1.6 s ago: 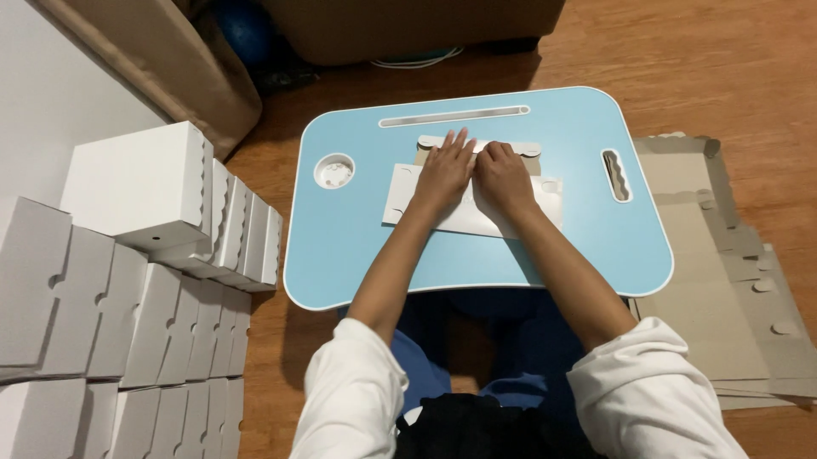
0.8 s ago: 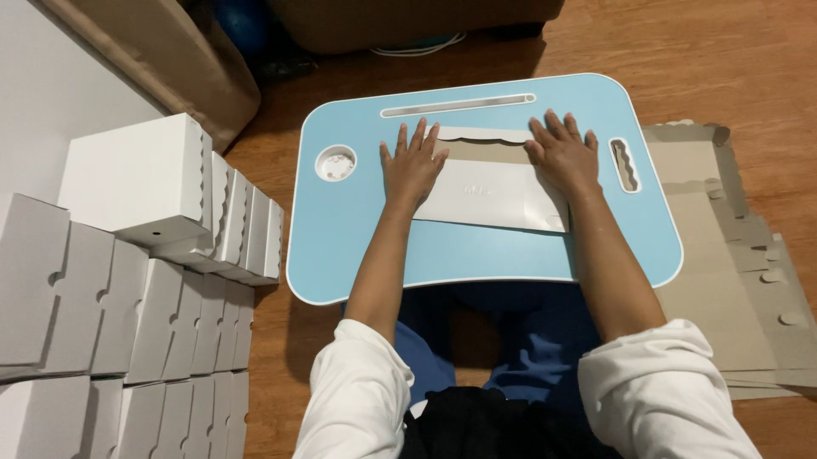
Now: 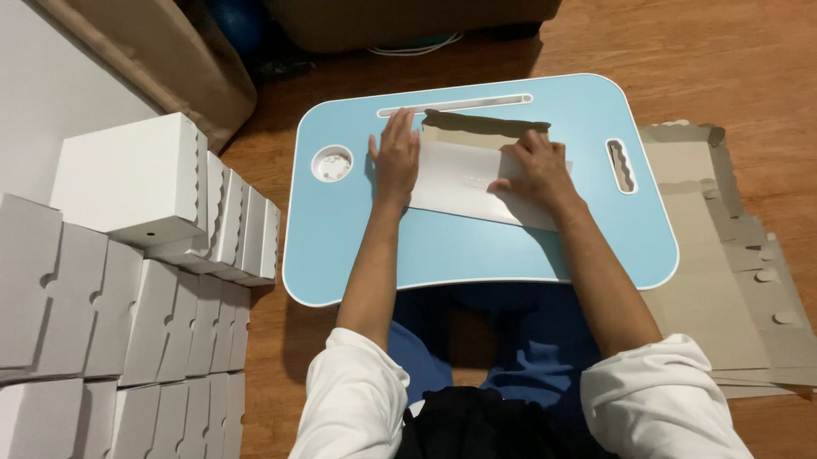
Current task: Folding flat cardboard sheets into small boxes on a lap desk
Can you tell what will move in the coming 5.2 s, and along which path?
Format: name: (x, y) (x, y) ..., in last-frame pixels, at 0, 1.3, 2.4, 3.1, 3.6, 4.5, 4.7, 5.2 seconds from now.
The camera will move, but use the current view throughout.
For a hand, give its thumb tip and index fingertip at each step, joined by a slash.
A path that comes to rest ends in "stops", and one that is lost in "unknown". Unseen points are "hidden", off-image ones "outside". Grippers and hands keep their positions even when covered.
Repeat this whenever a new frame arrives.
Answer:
white and brown cardboard box blank: (475, 172) (471, 175) (482, 195) stops
left hand: (416, 131)/(410, 110) (424, 148)/(427, 139) (416, 287)/(391, 261) (479, 299)/(465, 263) (504, 323)/(522, 277) (507, 325)/(515, 287) (479, 297)/(474, 258) (435, 242)/(416, 215)
right hand: (490, 183)/(503, 149) (521, 236)/(531, 196) (553, 284)/(609, 264) (515, 296)/(523, 268) (516, 293)/(520, 270) (506, 255)/(507, 233) stops

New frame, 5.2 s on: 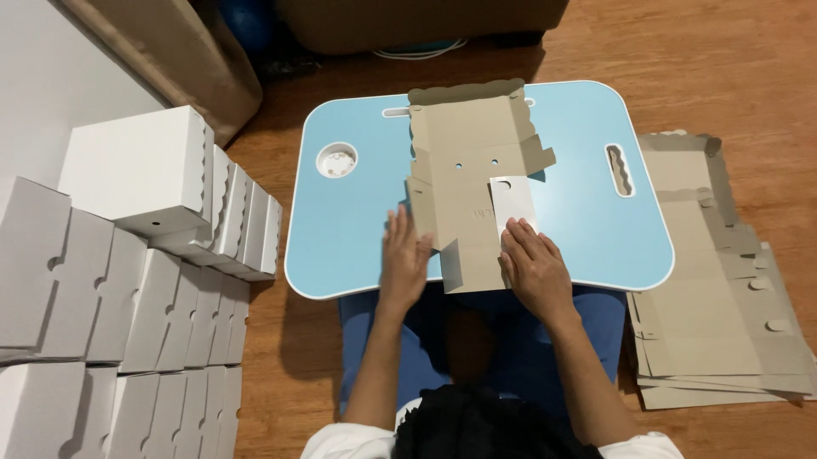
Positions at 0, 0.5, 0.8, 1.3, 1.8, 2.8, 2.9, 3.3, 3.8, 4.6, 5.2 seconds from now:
white and brown cardboard box blank: (477, 187) (477, 183) (473, 185) (473, 186) (472, 189) (470, 185) (471, 184) (472, 183) (462, 190) (460, 195) (455, 199)
left hand: (433, 235)/(416, 209) (509, 274)/(493, 232) (517, 297)/(511, 240) (516, 298)/(509, 245) (451, 240)/(433, 195) (493, 204)/(458, 178) (495, 205)/(459, 178) (494, 203)/(458, 176) (411, 122)/(387, 114) (402, 142)/(390, 105) (429, 133)/(420, 119)
right hand: (501, 252)/(501, 232) (504, 256)/(502, 237) (520, 253)/(510, 242) (509, 179)/(540, 143) (479, 197)/(496, 175) (487, 202)/(490, 172) (488, 190)/(493, 165) (506, 120)/(522, 102) (471, 138)/(477, 108) (462, 152)/(469, 128) (466, 137)/(468, 136)

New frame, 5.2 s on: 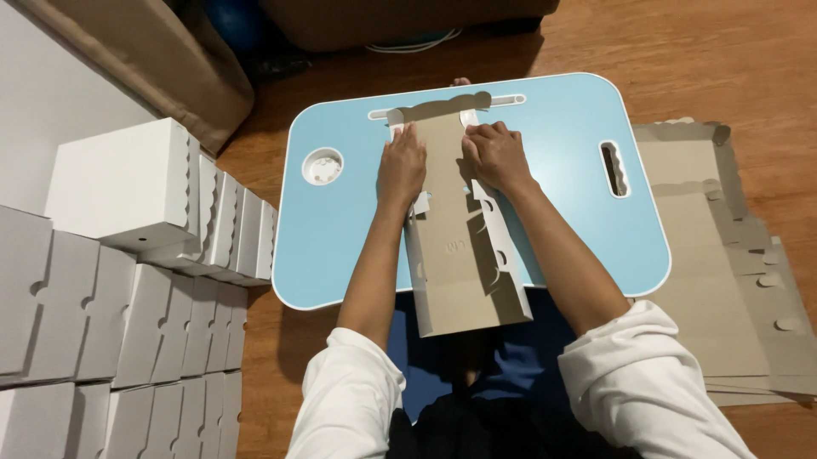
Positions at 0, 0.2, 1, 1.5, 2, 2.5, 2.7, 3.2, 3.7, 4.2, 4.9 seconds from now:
white and brown cardboard box blank: (452, 210) (451, 211) (457, 214) (457, 215) (461, 216) (460, 230) (460, 230) (464, 228) (462, 224) (459, 226) (470, 227)
left hand: (423, 142)/(414, 126) (404, 135)/(408, 127) (404, 143)/(404, 120) (426, 144)/(408, 123) (429, 141)/(410, 120) (382, 141)/(353, 105) (392, 265)/(356, 215) (426, 322)/(427, 301) (435, 333)/(446, 304) (443, 321)/(452, 306) (410, 277)/(407, 276)
right hand: (463, 144)/(465, 142) (466, 137)/(471, 137) (461, 131)/(465, 110) (458, 130)/(467, 111) (507, 108)/(498, 90) (550, 312)/(574, 234) (539, 364)/(553, 263) (563, 323)/(576, 282) (543, 326)/(549, 291) (496, 321)/(484, 308) (473, 288)/(469, 275)

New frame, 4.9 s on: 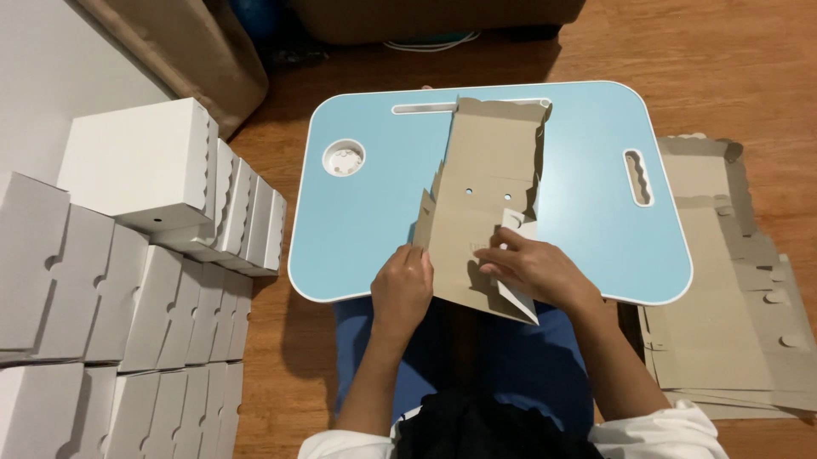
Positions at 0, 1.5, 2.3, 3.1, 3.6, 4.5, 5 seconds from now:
white and brown cardboard box blank: (485, 212) (488, 219) (501, 206) (496, 200) (504, 197) (452, 191) (446, 183)
left hand: (426, 255)/(422, 256) (404, 243)/(402, 260) (540, 330)/(528, 288) (531, 281)/(531, 260) (527, 280)/(517, 288) (519, 259)/(509, 268) (506, 241)/(507, 255)
right hand: (487, 267)/(483, 257) (547, 291)/(539, 285) (544, 286)/(537, 277) (541, 279)/(545, 274) (545, 278)/(547, 264) (543, 257)/(552, 250) (531, 247)/(539, 241)

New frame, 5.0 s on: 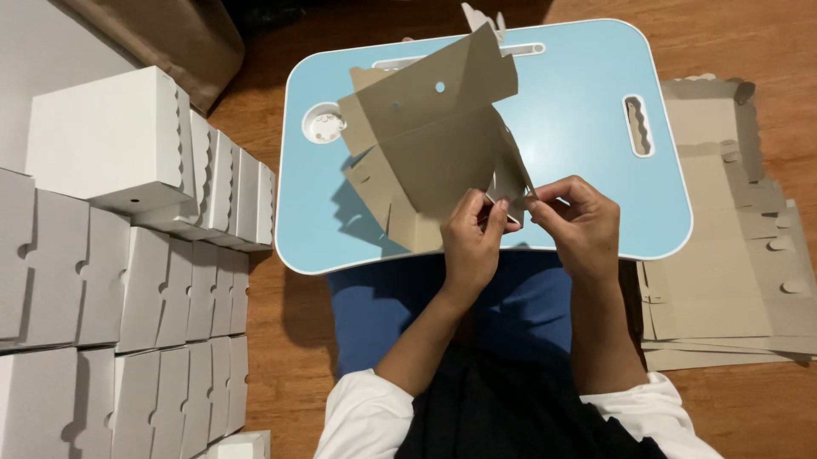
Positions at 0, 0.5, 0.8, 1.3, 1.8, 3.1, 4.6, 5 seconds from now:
white and brown cardboard box blank: (434, 140) (437, 137) (444, 127) (453, 121) (459, 112) (480, 106) stops
left hand: (499, 199)/(501, 214) (503, 196)/(499, 209) (496, 195)/(495, 199) (490, 202)/(485, 191) (486, 202)/(490, 190) (500, 201)/(498, 195) (502, 196)/(498, 189) (500, 191)/(497, 184)
right hand: (527, 204)/(534, 197) (523, 201)/(530, 195) (517, 202)/(524, 196) (514, 199)/(521, 194) (508, 204)/(512, 204) (510, 200)/(515, 200) (512, 193)/(511, 191) (516, 191)/(517, 189)

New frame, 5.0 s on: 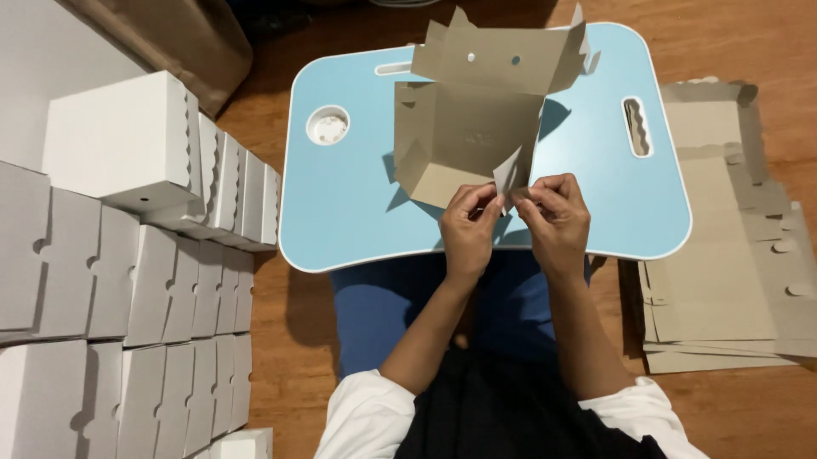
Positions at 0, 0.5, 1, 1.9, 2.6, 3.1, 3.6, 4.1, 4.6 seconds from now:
white and brown cardboard box blank: (480, 112) (480, 113) (469, 117) (470, 150) (486, 155) (491, 136) (463, 156) (466, 187) (454, 210)
left hand: (501, 196)/(499, 188) (499, 196)/(501, 187) (506, 200)/(501, 187) (525, 227)/(541, 195) (451, 229)/(450, 219) (501, 253)/(507, 214) (539, 218)/(536, 218) (527, 208)/(525, 203) (526, 213)/(525, 212)
right hand: (518, 195)/(519, 193) (522, 199)/(518, 188) (526, 197)/(525, 187) (532, 206)/(544, 196) (455, 242)/(456, 222) (522, 232)/(512, 230) (521, 255)/(551, 219) (544, 239)/(588, 214) (560, 233)/(569, 238)

